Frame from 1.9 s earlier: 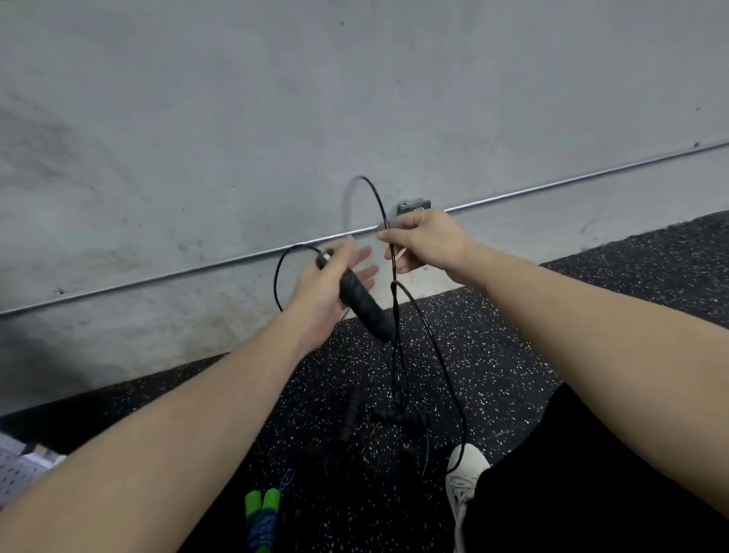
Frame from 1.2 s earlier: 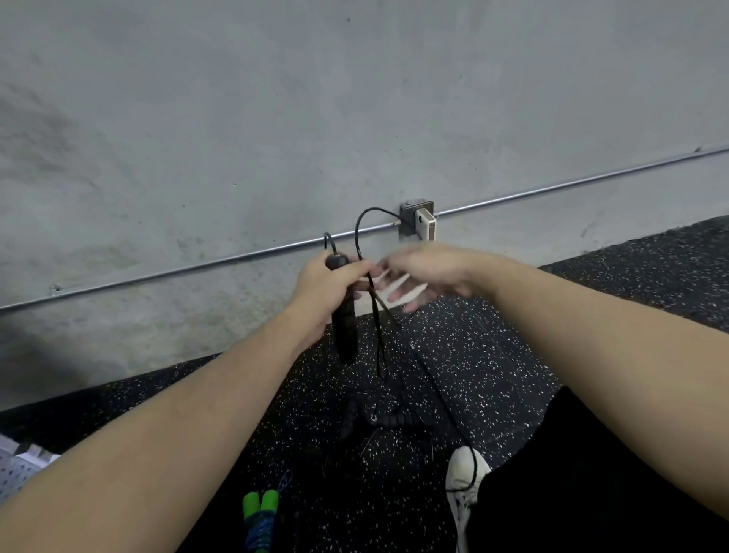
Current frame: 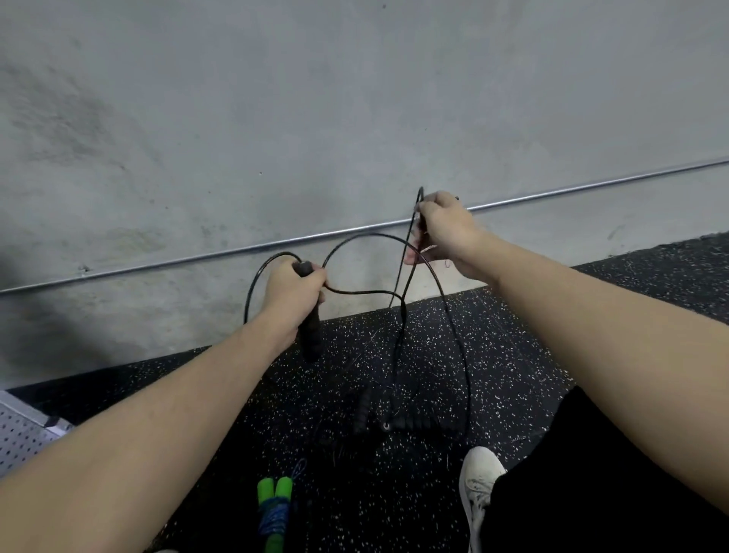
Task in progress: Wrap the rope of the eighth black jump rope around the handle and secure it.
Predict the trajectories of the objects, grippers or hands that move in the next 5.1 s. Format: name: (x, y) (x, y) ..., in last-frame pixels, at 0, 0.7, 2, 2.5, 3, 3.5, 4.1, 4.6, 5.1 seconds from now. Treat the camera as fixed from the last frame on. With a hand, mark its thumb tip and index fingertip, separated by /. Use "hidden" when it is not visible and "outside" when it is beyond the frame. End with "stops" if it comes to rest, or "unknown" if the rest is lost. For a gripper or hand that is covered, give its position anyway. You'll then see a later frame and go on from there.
black jump rope with foam handles: (314, 314) (336, 325) (375, 321) (348, 291) (319, 285) (339, 257) (340, 332) (362, 339) (369, 328)
left hand: (323, 273)/(323, 273) (380, 273)/(368, 277) (423, 278)/(420, 277) (384, 233)/(378, 234) (319, 213)/(315, 218) (333, 178)/(331, 186) (365, 260)/(358, 264) (406, 280)/(400, 286) (392, 265)/(395, 265)
right hand: (424, 210)/(414, 212) (412, 183)/(408, 187) (399, 181)/(383, 188) (401, 248)/(393, 245) (410, 277)/(405, 279) (360, 317)/(352, 306) (377, 247)/(392, 269) (377, 252)/(364, 265) (387, 231)/(373, 245)

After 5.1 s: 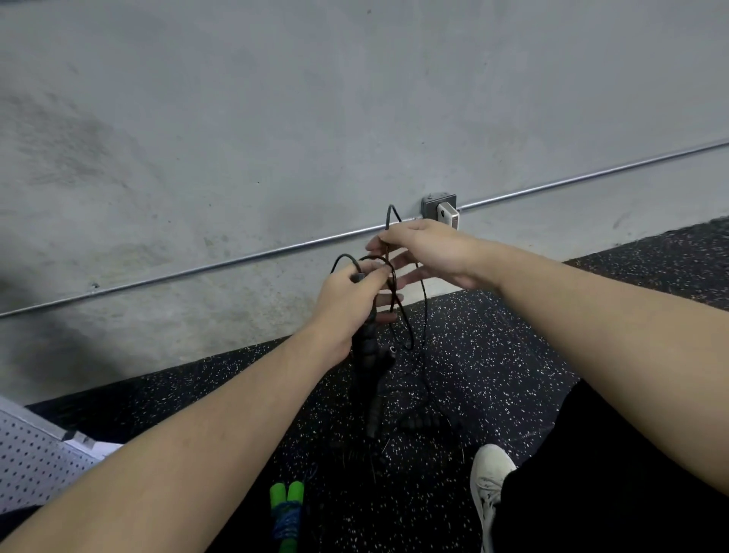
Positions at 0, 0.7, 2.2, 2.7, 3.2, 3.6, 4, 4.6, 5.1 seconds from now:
black jump rope with foam handles: (367, 331) (342, 323) (342, 301) (318, 281) (354, 364) (350, 300) (343, 346) (352, 345) (338, 311)
left hand: (386, 268)/(389, 267) (323, 252)/(326, 253) (321, 231)/(323, 235) (280, 219)/(288, 222) (396, 310)/(397, 316) (345, 219)/(350, 222) (374, 273)/(371, 269) (365, 273)/(364, 271) (334, 230)/(334, 229)
right hand: (379, 234)/(367, 249) (398, 238)/(387, 234) (412, 330)/(386, 320) (371, 312)/(366, 321) (371, 212)/(383, 204) (383, 332)/(367, 320) (372, 234)/(373, 236) (404, 316)/(401, 289) (354, 312)/(349, 311)

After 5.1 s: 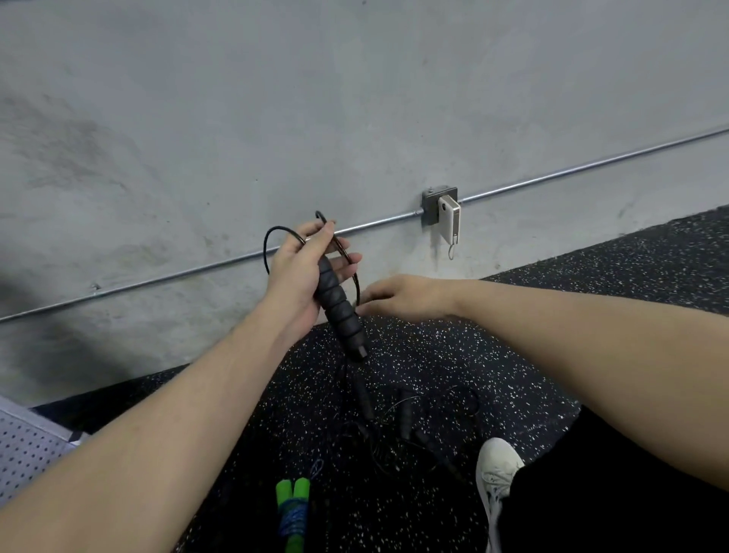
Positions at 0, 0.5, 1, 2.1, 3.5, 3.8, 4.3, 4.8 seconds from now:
black jump rope with foam handles: (338, 308) (355, 349) (350, 290) (354, 308) (317, 283) (303, 287) (286, 297) (255, 289)
left hand: (333, 226)/(333, 224) (397, 302)/(399, 301) (346, 204)/(350, 209) (357, 225)/(362, 238) (298, 262)/(330, 261) (298, 264)/(327, 272) (284, 284)/(303, 286) (262, 270)/(260, 277)
right hand: (355, 309)/(350, 307) (387, 187)/(384, 191) (374, 269)/(373, 288) (384, 250)/(375, 266) (299, 268)/(297, 267) (298, 256)/(310, 293) (313, 234)/(314, 259) (308, 264)/(308, 272)

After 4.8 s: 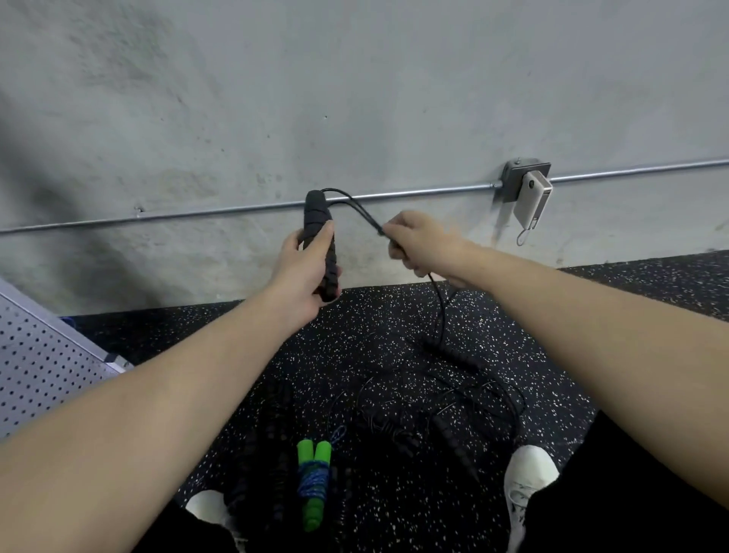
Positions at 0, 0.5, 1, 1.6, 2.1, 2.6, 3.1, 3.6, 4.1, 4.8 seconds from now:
black jump rope with foam handles: (320, 245) (346, 237) (370, 236) (429, 333) (391, 333) (342, 265) (301, 223) (311, 234) (355, 331) (337, 331)
left hand: (333, 225)/(325, 231) (366, 248)/(367, 246) (378, 246)/(395, 256) (413, 364)/(429, 346) (386, 350)/(375, 330) (347, 275)/(344, 269) (289, 244)/(302, 247) (276, 249)/(297, 252) (333, 318)/(339, 310) (328, 315)/(329, 302)
right hand: (386, 227)/(382, 235) (386, 278)/(364, 269) (438, 290)/(451, 316) (455, 301)/(479, 304) (372, 299)/(394, 308) (350, 266)/(366, 298) (318, 264)/(343, 298) (331, 285)/(344, 298) (360, 305)/(368, 301) (323, 291)/(335, 299)

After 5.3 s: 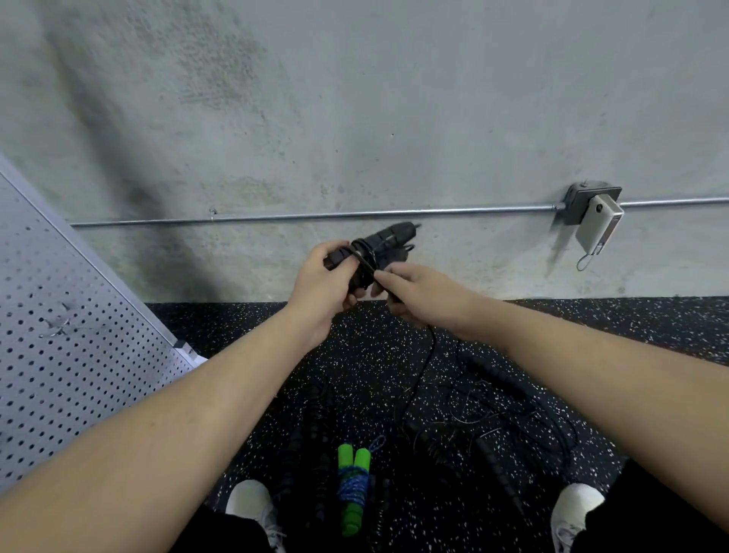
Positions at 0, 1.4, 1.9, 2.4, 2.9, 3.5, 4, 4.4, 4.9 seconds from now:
black jump rope with foam handles: (372, 253) (375, 221) (407, 274) (415, 301) (389, 242) (401, 246) (393, 259) (385, 263) (365, 247)
left hand: (355, 257)/(353, 246) (349, 220)/(350, 228) (380, 266)/(390, 271) (406, 295)/(405, 277) (381, 247)/(370, 236) (391, 238)/(395, 260) (396, 237)/(394, 259) (393, 247)/(390, 246) (358, 228)/(387, 243)
right hand: (377, 272)/(373, 295) (382, 259)/(381, 276) (443, 280)/(445, 287) (412, 269)/(428, 276) (405, 238)/(408, 255) (406, 249)/(437, 281) (397, 265)/(401, 283) (397, 263)/(398, 276) (432, 280)/(450, 305)

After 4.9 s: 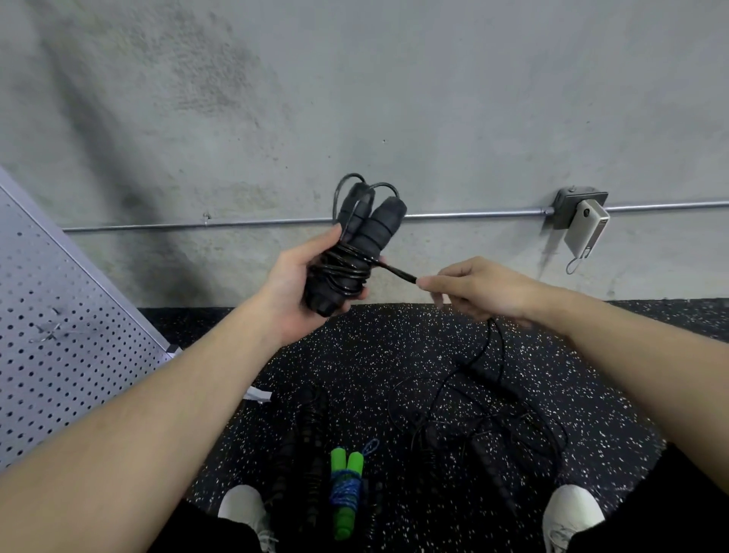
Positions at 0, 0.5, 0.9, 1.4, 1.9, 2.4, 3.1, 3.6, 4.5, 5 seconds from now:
black jump rope with foam handles: (353, 251) (403, 342) (388, 333) (380, 302) (388, 293) (366, 277) (398, 322) (389, 359) (379, 302) (373, 287)
left hand: (345, 232)/(375, 247) (414, 340)/(398, 325) (411, 334)/(403, 327) (396, 284)/(376, 281) (390, 252)/(416, 275) (363, 249)/(385, 268) (411, 303)/(417, 308) (420, 347)/(419, 324) (378, 251)/(402, 292) (375, 241)/(408, 284)
right hand: (418, 283)/(436, 308) (420, 305)/(423, 304) (396, 292)/(400, 306) (407, 268)/(410, 277) (401, 285)/(434, 309) (425, 282)/(427, 304) (444, 291)/(440, 301) (394, 313)/(420, 324) (411, 291)/(423, 317) (438, 302)/(459, 326)

